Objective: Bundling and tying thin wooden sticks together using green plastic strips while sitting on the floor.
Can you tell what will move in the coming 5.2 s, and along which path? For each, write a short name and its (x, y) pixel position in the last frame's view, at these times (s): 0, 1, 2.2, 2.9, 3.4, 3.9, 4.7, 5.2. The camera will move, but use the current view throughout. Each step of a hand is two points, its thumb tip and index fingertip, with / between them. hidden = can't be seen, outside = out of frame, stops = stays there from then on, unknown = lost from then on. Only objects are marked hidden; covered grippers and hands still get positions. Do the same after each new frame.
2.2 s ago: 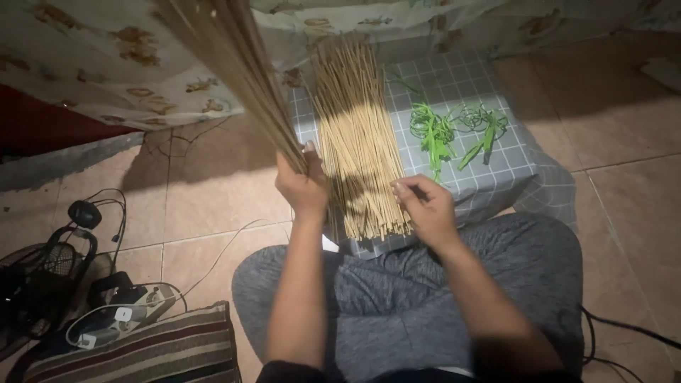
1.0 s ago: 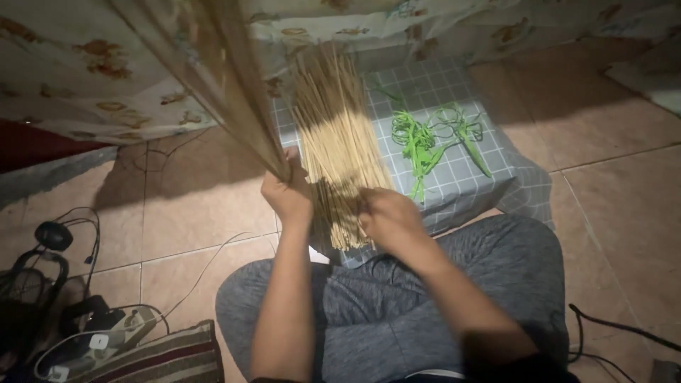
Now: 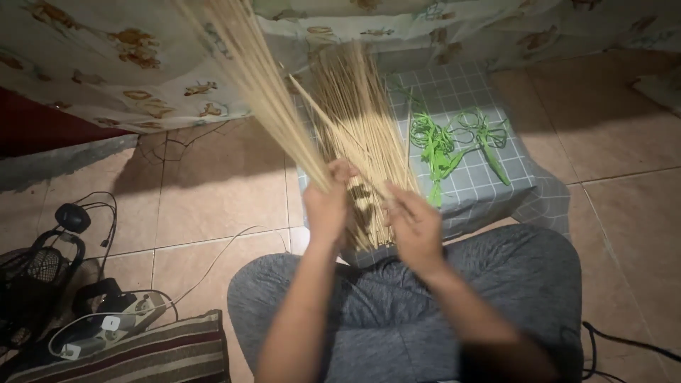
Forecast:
bundle of thin wooden sticks: (271, 106) (262, 93) (240, 150) (249, 160) (254, 116) (342, 137) (483, 116) (290, 114)
left hand: (342, 162)/(346, 167) (315, 151)/(317, 154) (337, 167)/(343, 163) (357, 173)/(354, 172) (313, 151)/(317, 164) (382, 205)/(379, 208) (444, 253)/(432, 230) (349, 175)/(348, 179)
right hand: (387, 206)/(384, 186) (430, 189)/(428, 183) (410, 197)/(383, 191) (422, 191)/(375, 193) (460, 178)/(421, 175) (417, 208)/(442, 140) (418, 170)/(420, 151) (424, 183)/(427, 172)

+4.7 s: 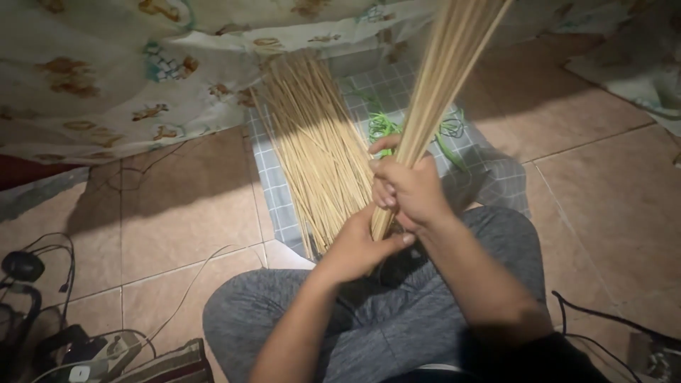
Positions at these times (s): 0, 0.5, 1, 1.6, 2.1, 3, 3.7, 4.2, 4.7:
bundle of thin wooden sticks: (428, 106) (240, 123) (248, 134) (255, 142) (261, 145) (335, 118) (232, 130) (202, 134) (219, 156)
left hand: (409, 242)/(397, 222) (309, 178)/(310, 182) (313, 177)/(319, 186) (321, 179)/(334, 181) (335, 185)/(339, 187) (335, 195)/(332, 195) (279, 164)/(284, 180) (284, 167)/(291, 186) (293, 173)/(307, 185)
right hand: (373, 164)/(373, 146) (385, 177)/(387, 166) (369, 199)/(368, 193) (345, 218)/(344, 215) (353, 224)/(352, 225) (291, 175)/(304, 121) (362, 199)/(371, 196) (394, 196)/(393, 192) (336, 210)/(340, 203)

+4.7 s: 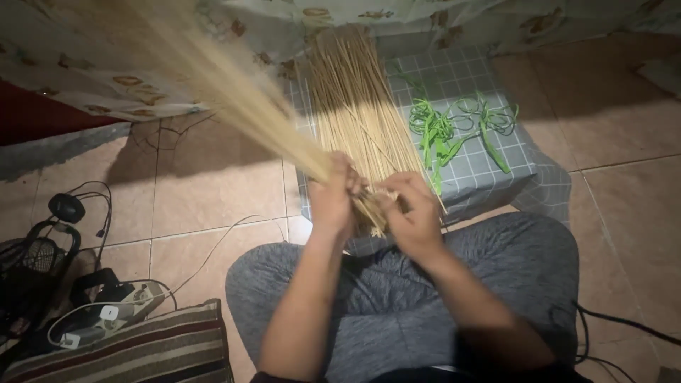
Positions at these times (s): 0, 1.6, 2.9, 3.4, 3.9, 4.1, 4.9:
bundle of thin wooden sticks: (266, 126) (256, 81) (281, 107) (322, 123) (257, 118) (299, 114) (431, 134)
green plastic strip: (486, 128) (492, 111) (445, 180) (480, 222) (488, 225) (467, 234) (653, 371)
left hand: (336, 152)/(348, 166) (336, 142)/(338, 153) (305, 188)/(298, 194) (290, 217)/(284, 221) (284, 201)/(276, 217) (327, 202)/(317, 210) (422, 230)/(416, 239)
right hand: (374, 194)/(378, 188) (489, 137)/(492, 134) unknown

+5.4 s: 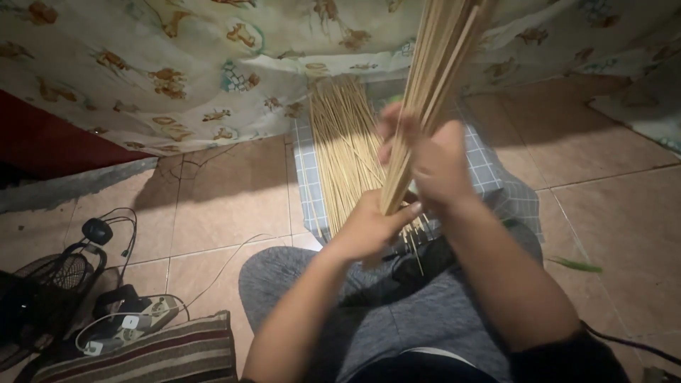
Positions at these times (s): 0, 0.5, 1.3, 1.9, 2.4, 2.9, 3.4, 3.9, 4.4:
bundle of thin wooden sticks: (415, 122) (295, 127) (283, 174) (274, 238) (285, 254) (247, 228) (241, 244) (291, 248) (282, 253)
green plastic strip: (569, 263) (570, 245) (431, 196) (435, 168) (387, 154) (367, 174) (366, 179) (415, 222) (415, 220)
left hand: (419, 211)/(412, 217) (363, 165)/(375, 205) (388, 222)/(372, 164) (400, 250)/(387, 200) (413, 225)/(396, 226) (349, 193)/(347, 189) (348, 204)/(349, 196) (379, 229)/(373, 225) (380, 225)/(376, 223)
right hand: (408, 108)/(387, 119) (374, 249)/(375, 236) (418, 228)/(425, 216) (445, 215)/(395, 175) (468, 185)/(463, 152) (422, 229)/(412, 222) (401, 218)/(381, 208) (405, 196)/(402, 197) (438, 191)/(442, 184)

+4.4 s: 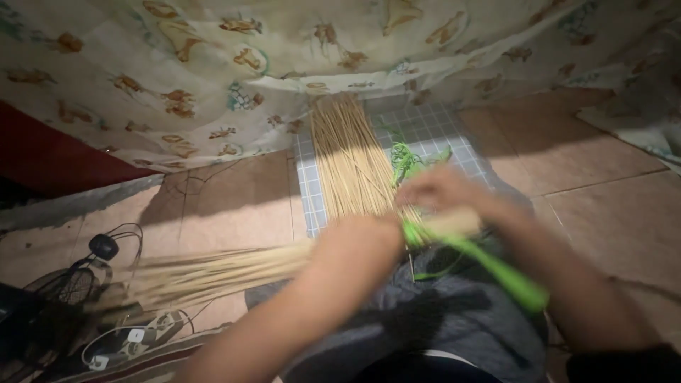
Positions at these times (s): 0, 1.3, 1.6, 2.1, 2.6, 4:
bundle of thin wooden sticks: (287, 262) (307, 259) (273, 246) (272, 260) (322, 271) (372, 270)
green plastic strip: (413, 234) (422, 248) (394, 240) (376, 214) (380, 217) (401, 196)
left hand: (380, 237)/(376, 235) (391, 242)/(388, 249) (365, 240)/(364, 245) (354, 223)/(354, 222) (385, 210)/(384, 203) (399, 202)/(399, 198)
right hand: (435, 208)/(438, 202) (439, 209)/(449, 222) (433, 254)/(435, 258) (405, 267)/(402, 263) (402, 249)/(399, 258) (401, 197)/(401, 189)

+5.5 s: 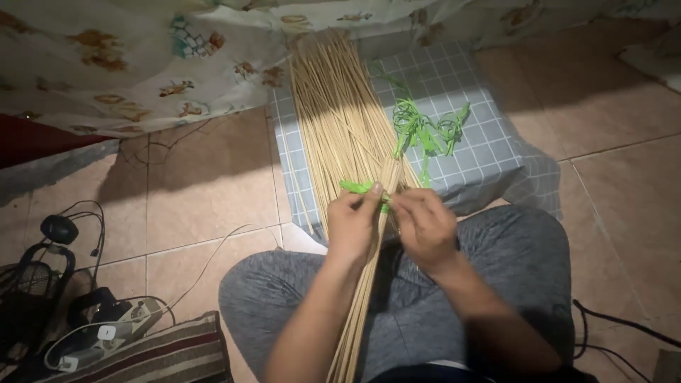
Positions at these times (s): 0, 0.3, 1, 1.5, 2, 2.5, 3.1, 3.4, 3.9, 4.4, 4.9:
bundle of thin wooden sticks: (365, 287) (366, 289) (394, 272) (537, 106) (483, 107) (467, 109) (471, 114) stops
green plastic strip: (383, 200) (386, 209) (429, 182) (469, 189) (504, 194) (507, 165) (489, 170) stops
bundle of thin wooden sticks: hidden hidden hidden hidden hidden hidden hidden hidden (315, 141) (312, 144) (305, 153)
left hand: (385, 186)/(386, 201) (373, 189)/(378, 199) (368, 192)/(365, 175) (300, 171)/(299, 160) (337, 182)/(310, 174) (337, 167)/(313, 172) (319, 173)/(309, 177) (345, 173)/(316, 164) (354, 175)/(313, 146) (336, 164)/(307, 156) (320, 158)/(321, 162)
right hand: (391, 201)/(390, 199) (400, 212)/(407, 231) (428, 212)/(421, 205) (556, 173)/(572, 159) (490, 153)/(500, 137) (454, 157)/(462, 145) (410, 178)/(412, 171) (408, 180)/(407, 174) (401, 186)/(407, 172) stops

